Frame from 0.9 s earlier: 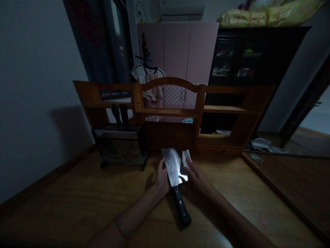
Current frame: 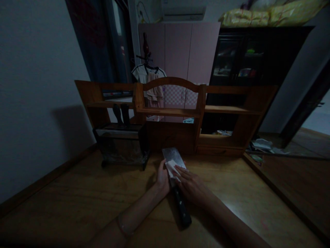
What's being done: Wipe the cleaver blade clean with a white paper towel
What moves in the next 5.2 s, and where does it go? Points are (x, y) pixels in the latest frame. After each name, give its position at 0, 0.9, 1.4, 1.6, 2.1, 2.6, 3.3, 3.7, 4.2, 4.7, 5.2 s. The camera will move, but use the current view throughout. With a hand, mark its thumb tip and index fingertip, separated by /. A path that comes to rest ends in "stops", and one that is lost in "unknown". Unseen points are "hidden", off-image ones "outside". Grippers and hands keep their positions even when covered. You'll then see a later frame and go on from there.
white paper towel: (173, 168) (175, 168) (177, 165) (170, 173) (185, 163) (177, 168) (171, 172) (184, 164) (171, 173) (182, 167) (191, 161)
right hand: (179, 182)/(171, 172) (181, 181)/(173, 175) (183, 178)/(175, 168) (176, 188)/(168, 177) (188, 173)/(183, 164) (181, 181)/(174, 174) (178, 186)/(170, 175) (187, 174)/(182, 165) (177, 188)/(169, 177) (185, 178)/(179, 174) (192, 168)/(188, 164)

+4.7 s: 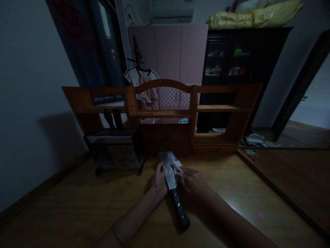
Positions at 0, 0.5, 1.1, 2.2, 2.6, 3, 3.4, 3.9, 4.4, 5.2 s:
white paper towel: (178, 168) (187, 161) (169, 173) (170, 169) (175, 165) (179, 163) (180, 163) (175, 163) (179, 168) (169, 175)
right hand: (181, 178)/(175, 175) (188, 168)/(184, 165) (175, 187)/(167, 179) (176, 181)/(169, 171) (178, 175)/(171, 168) (181, 173)/(175, 165) (182, 171)/(176, 163) (181, 176)/(173, 168) (181, 178)/(175, 173) (175, 189)/(166, 178)

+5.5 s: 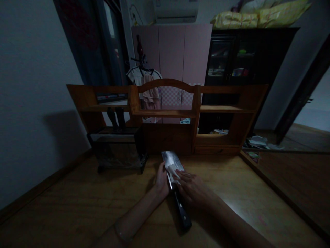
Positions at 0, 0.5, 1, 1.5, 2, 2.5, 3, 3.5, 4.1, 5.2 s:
white paper towel: (174, 174) (172, 175) (182, 172) (170, 178) (181, 174) (179, 171) (178, 180) (178, 174) (182, 180) (179, 180)
right hand: (179, 186)/(172, 180) (180, 186)/(171, 177) (186, 182)/(186, 184) (178, 190)/(169, 183) (185, 182)/(187, 187) (184, 178)/(179, 179) (185, 186)/(184, 191) (186, 177)/(180, 180) (187, 185)/(189, 189) (187, 186)/(188, 191)

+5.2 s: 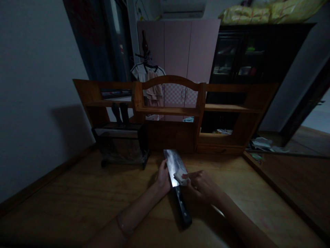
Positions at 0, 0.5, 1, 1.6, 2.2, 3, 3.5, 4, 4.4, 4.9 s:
white paper towel: (180, 178) (189, 173) (175, 179) (183, 179) (188, 162) (180, 178) (185, 176) (171, 175) (181, 176) (188, 175)
right hand: (188, 183)/(189, 189) (190, 179)/(191, 182) (184, 182)/(177, 184) (190, 185)/(191, 190) (193, 170)/(188, 165) (187, 182)/(188, 188) (190, 180)/(194, 187) (180, 184)/(172, 181) (188, 183)/(191, 191) (192, 181)/(196, 187)

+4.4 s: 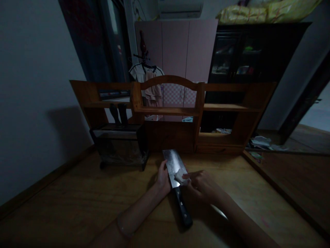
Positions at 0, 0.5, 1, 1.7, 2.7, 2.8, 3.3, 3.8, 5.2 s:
white paper towel: (181, 177) (188, 176) (172, 175) (183, 179) (177, 171) (182, 164) (176, 164) (184, 161) (194, 153)
left hand: (169, 160)/(181, 162) (170, 160)/(181, 163) (169, 161)/(180, 163) (169, 160)/(181, 163) (169, 160)/(179, 163) (169, 160)/(179, 162) (170, 160)/(180, 162) (170, 159)/(180, 161) (176, 160)/(186, 162)
right hand: (188, 184)/(191, 192) (192, 182)/(196, 187) (182, 182)/(175, 185) (190, 185)/(194, 190) (183, 179)/(176, 175) (184, 176)/(178, 171) (183, 176)/(175, 167) (187, 169)/(181, 162) (193, 165)/(194, 153)

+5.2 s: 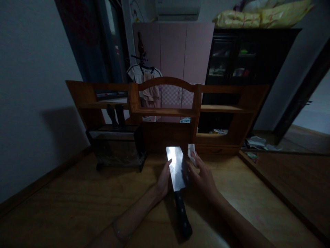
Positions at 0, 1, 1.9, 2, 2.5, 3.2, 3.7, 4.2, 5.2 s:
cleaver with black handle: (178, 178) (178, 178) (182, 185) (183, 185) (184, 185) (177, 181) (176, 178) (175, 179) (181, 183)
white paper towel: (191, 153) (174, 164) (186, 154) (179, 156) (185, 157) (179, 160) (174, 163) (179, 160) (183, 158)
right hand: (190, 165)/(191, 153) (181, 177)/(173, 166) (190, 167)/(185, 156) (186, 169)/(180, 158) (189, 165)/(183, 158) (183, 172)/(177, 163) (180, 177)/(173, 166) (183, 173)/(176, 164) (185, 169)/(180, 161)

